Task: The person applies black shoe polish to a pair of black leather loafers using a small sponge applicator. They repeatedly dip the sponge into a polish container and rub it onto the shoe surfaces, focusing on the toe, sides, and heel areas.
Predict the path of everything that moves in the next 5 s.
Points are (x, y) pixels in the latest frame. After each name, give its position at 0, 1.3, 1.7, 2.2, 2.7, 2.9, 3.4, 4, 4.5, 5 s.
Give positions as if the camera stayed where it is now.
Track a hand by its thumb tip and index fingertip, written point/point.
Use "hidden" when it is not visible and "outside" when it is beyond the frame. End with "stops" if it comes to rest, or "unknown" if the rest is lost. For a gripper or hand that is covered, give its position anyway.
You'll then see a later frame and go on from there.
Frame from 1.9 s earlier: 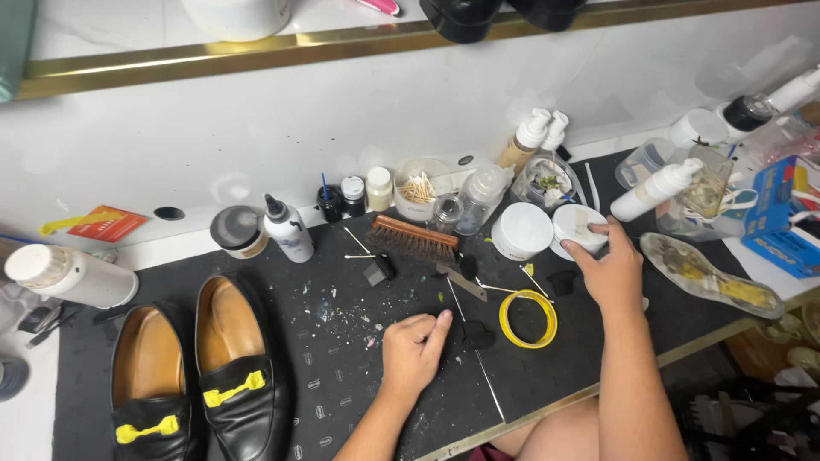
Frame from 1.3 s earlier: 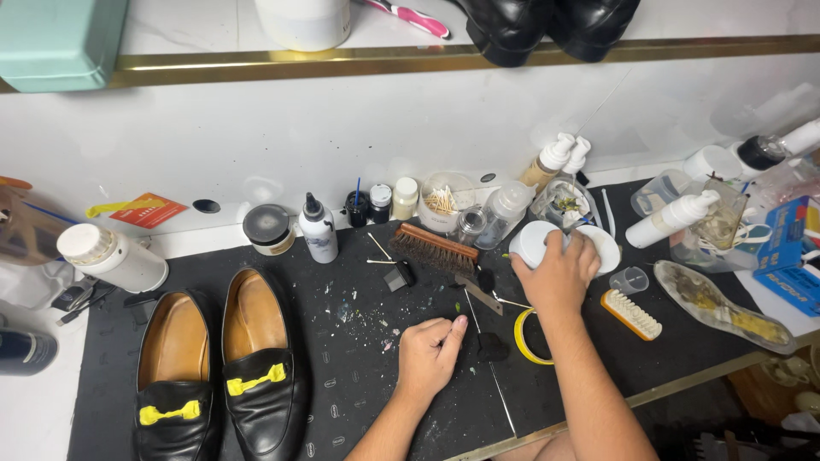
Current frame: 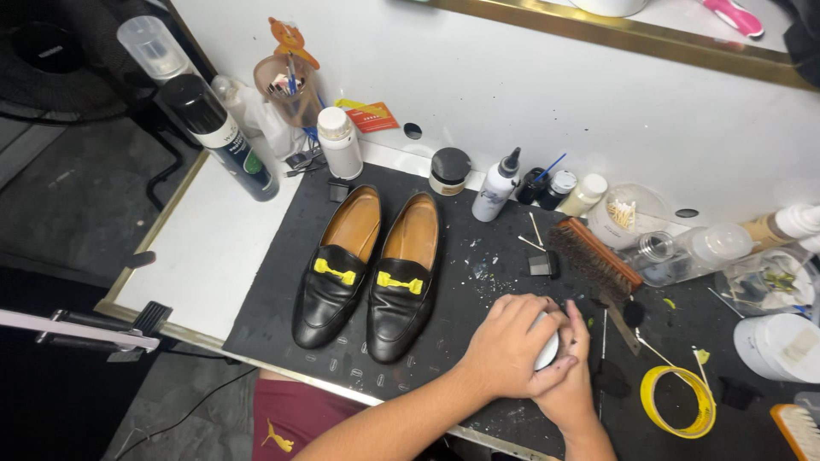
white jar of black shoe polish: (546, 352) (518, 329) (512, 294) stops
white polish jar lid: (545, 346) (299, 276) (277, 247) stops
black leather loafer with yellow buckle: (404, 275) (404, 275) (404, 275) (404, 275) (461, 356) (458, 362) (449, 347) (434, 344) (441, 348) (447, 363)
small black sponge applicator: (610, 382) (610, 382) (610, 382) (610, 382) (615, 391) (624, 402) (605, 403) (523, 344) (552, 348) (565, 329)
left hand: (573, 362)/(564, 316) (315, 297)/(265, 263) (309, 275)/(273, 253) (474, 330)/(443, 276) (471, 369)/(446, 313) (463, 333)/(443, 325) (470, 302)/(446, 296) (377, 300)/(403, 292) (424, 411)/(420, 357) (439, 442)/(432, 408)
right hand: (515, 363)/(573, 305) (492, 353)/(565, 306) (578, 353)/(592, 334) (611, 411)/(639, 387) (609, 403)/(630, 399) (610, 405)/(629, 405) (596, 408)/(611, 407) (537, 340)/(530, 329) (565, 344)/(551, 339) (581, 332)/(575, 324)

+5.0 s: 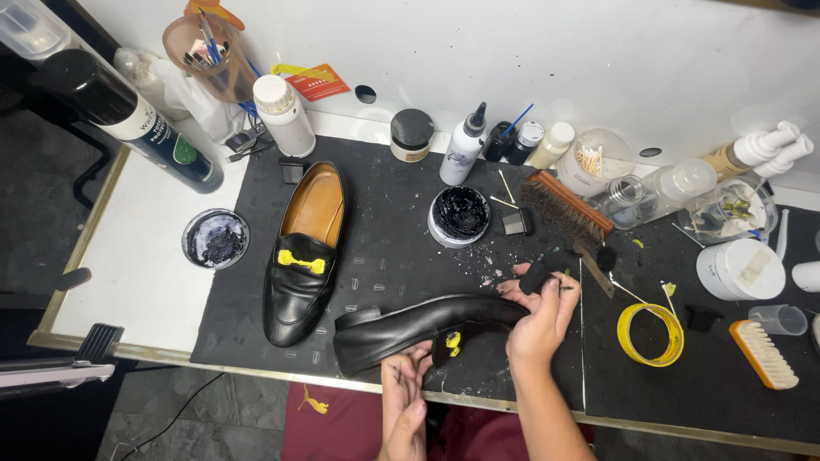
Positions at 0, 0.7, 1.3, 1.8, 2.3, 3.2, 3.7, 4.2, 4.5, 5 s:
black leather loafer with yellow buckle: (425, 328) (405, 323) (410, 326) (408, 331) (408, 306) (420, 310) stops
small black sponge applicator: (536, 278) (504, 220) (463, 208) (468, 207) (502, 282) (498, 289) (487, 289) (472, 302) (477, 289) (476, 287)
left hand: (426, 409)/(416, 377) (381, 331)/(374, 296) (403, 374)/(374, 313) (407, 385)/(401, 299) (400, 366)/(393, 280) (408, 370)/(403, 291) stops
right hand: (554, 282)/(548, 274) (506, 220)/(509, 209) (463, 218)/(466, 203) (470, 218)/(474, 200) (502, 293)/(504, 279) (496, 298)/(496, 284) (479, 300)/(485, 286) (467, 309)/(475, 292) (474, 302)/(482, 287) (474, 299)/(480, 284)

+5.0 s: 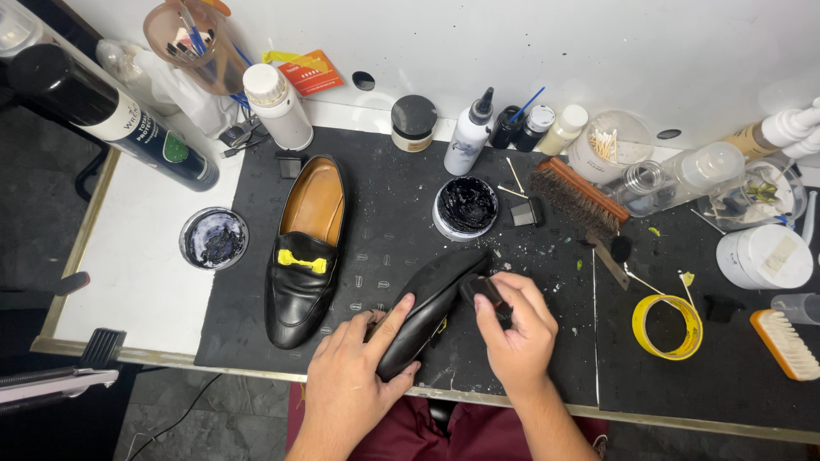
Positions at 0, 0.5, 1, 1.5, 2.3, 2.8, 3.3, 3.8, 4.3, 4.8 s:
black leather loafer with yellow buckle: (424, 309) (425, 311) (428, 313) (427, 313) (427, 315) (412, 307) (409, 306) (405, 319) stops
small black sponge applicator: (483, 292) (471, 304) (487, 291) (480, 297) (505, 275) (491, 215) (481, 206) (488, 278) (481, 283) (458, 299)
left hand: (414, 372)/(410, 294) (415, 375)/(413, 294) (417, 378)/(413, 295) (417, 378)/(413, 295) (416, 378)/(412, 295) (406, 362)/(397, 278) (404, 360)/(393, 277) (399, 368)/(389, 285) (401, 368)/(392, 282) (403, 369)/(395, 283)
right hand: (481, 297)/(487, 281) (471, 304)/(479, 287) (482, 296)/(491, 287) (473, 300)/(484, 293) (495, 282)/(501, 277) (493, 222)/(500, 205) (480, 215)/(485, 200) (482, 288)/(495, 279) (473, 290)/(485, 281) (465, 301)/(479, 301)

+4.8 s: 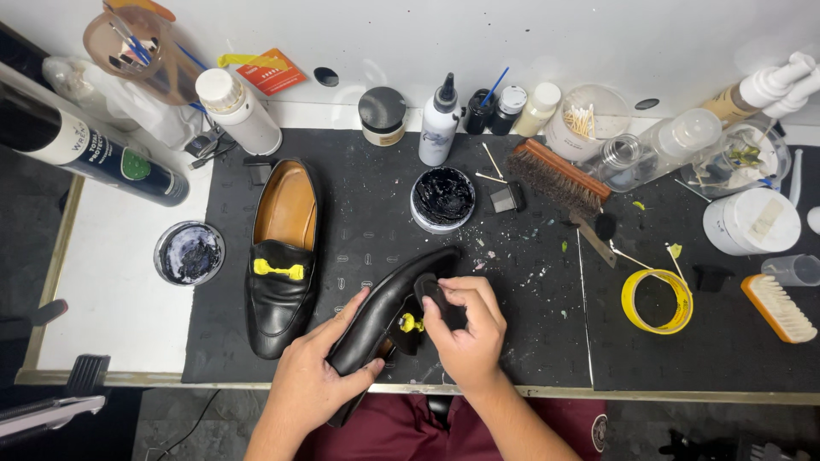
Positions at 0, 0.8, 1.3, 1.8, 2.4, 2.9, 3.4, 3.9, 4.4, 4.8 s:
black leather loafer with yellow buckle: (382, 318) (385, 318) (381, 318) (378, 324) (390, 325) (387, 335) (401, 335) (403, 339) (366, 316) (361, 315)
small black sponge applicator: (432, 292) (453, 268) (442, 273) (425, 288) (465, 270) (526, 261) (513, 282) (477, 284) (456, 201) (441, 204)
left hand: (380, 369)/(365, 282) (380, 369)/(365, 284) (378, 370)/(363, 285) (378, 373)/(365, 288) (385, 375)/(371, 290) (373, 380)/(368, 294) (378, 391)/(372, 302) (381, 388)/(373, 309) (374, 370)/(340, 287) (373, 359)/(336, 290)
right hand: (440, 293)/(453, 292) (448, 274)/(457, 264) (437, 281)/(446, 271) (429, 291)/(440, 280) (455, 278)/(468, 271) (521, 270)/(533, 257) (509, 288)/(521, 274) (475, 286)/(488, 271) (455, 207)/(460, 189) (438, 210)/(439, 194)

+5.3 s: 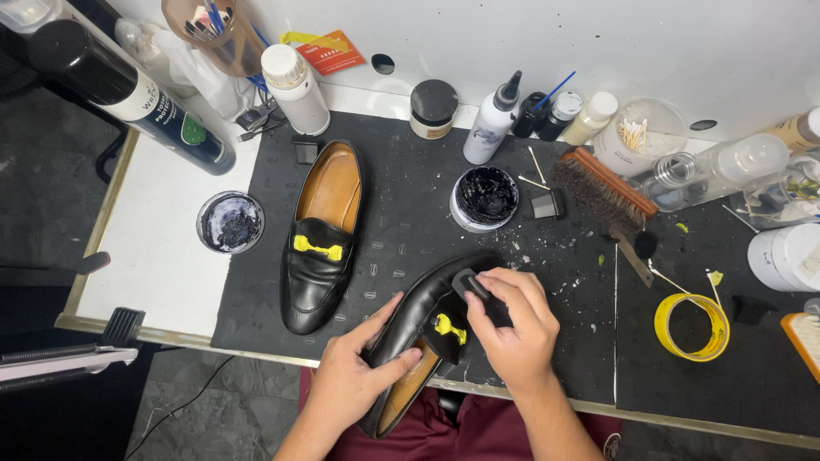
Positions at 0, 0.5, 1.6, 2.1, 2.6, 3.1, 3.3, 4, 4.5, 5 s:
black leather loafer with yellow buckle: (416, 333) (418, 337) (420, 336) (423, 337) (426, 337) (422, 337) (426, 331) (432, 328) (435, 326) (437, 322)
small black sponge applicator: (470, 287) (457, 303) (462, 302) (481, 292) (503, 283) (456, 311) (515, 277) (504, 284) (519, 282) (525, 282)
left hand: (415, 358)/(400, 294) (422, 360)/(405, 293) (422, 366)/(409, 294) (425, 367)/(410, 294) (426, 368)/(411, 294) (432, 378)/(418, 291) (434, 374)/(416, 287) (439, 371)/(422, 286) (441, 366)/(423, 284) (442, 362)/(426, 282)
right hand: (472, 294)/(483, 280) (464, 306)/(473, 292) (489, 302)/(474, 290) (486, 304)/(490, 284) (499, 294)/(507, 278) (467, 314)/(476, 292) (509, 287)/(521, 267) (505, 291)/(518, 274) (518, 290)/(531, 279) (523, 288)/(535, 278)

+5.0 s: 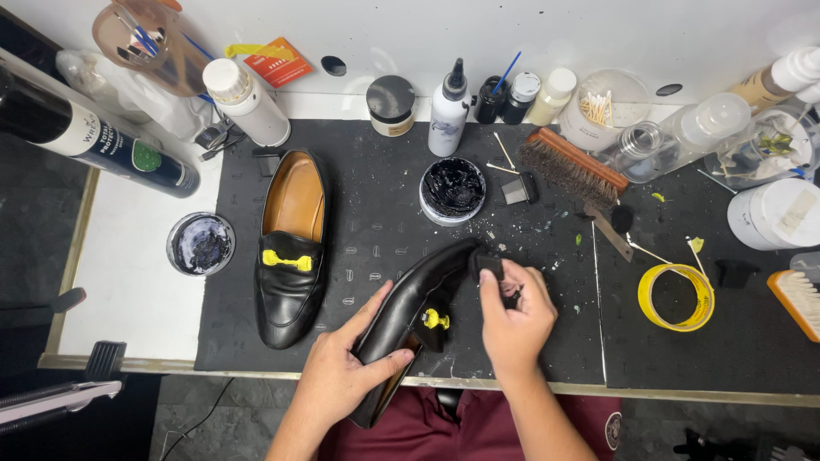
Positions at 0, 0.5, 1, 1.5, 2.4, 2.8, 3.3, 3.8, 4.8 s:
black leather loafer with yellow buckle: (402, 318) (395, 322) (377, 318) (345, 303) (356, 295) stops
small black sponge applicator: (488, 268) (423, 300) (469, 279) (442, 179) (387, 324) (378, 318) (389, 301) (388, 297) (393, 294)
left hand: (409, 357)/(388, 279) (407, 362)/(386, 279) (386, 365)/(359, 284) (365, 360)/(302, 302) (364, 371)/(340, 294) (367, 371)/(343, 295) stops
right hand: (487, 273)/(498, 262) (433, 312)/(432, 292) (460, 281)/(461, 264) (441, 190)/(444, 173) (400, 332)/(401, 317) (395, 317)/(395, 301) (400, 314)/(395, 300) (395, 314)/(393, 299) (401, 307)/(399, 294)

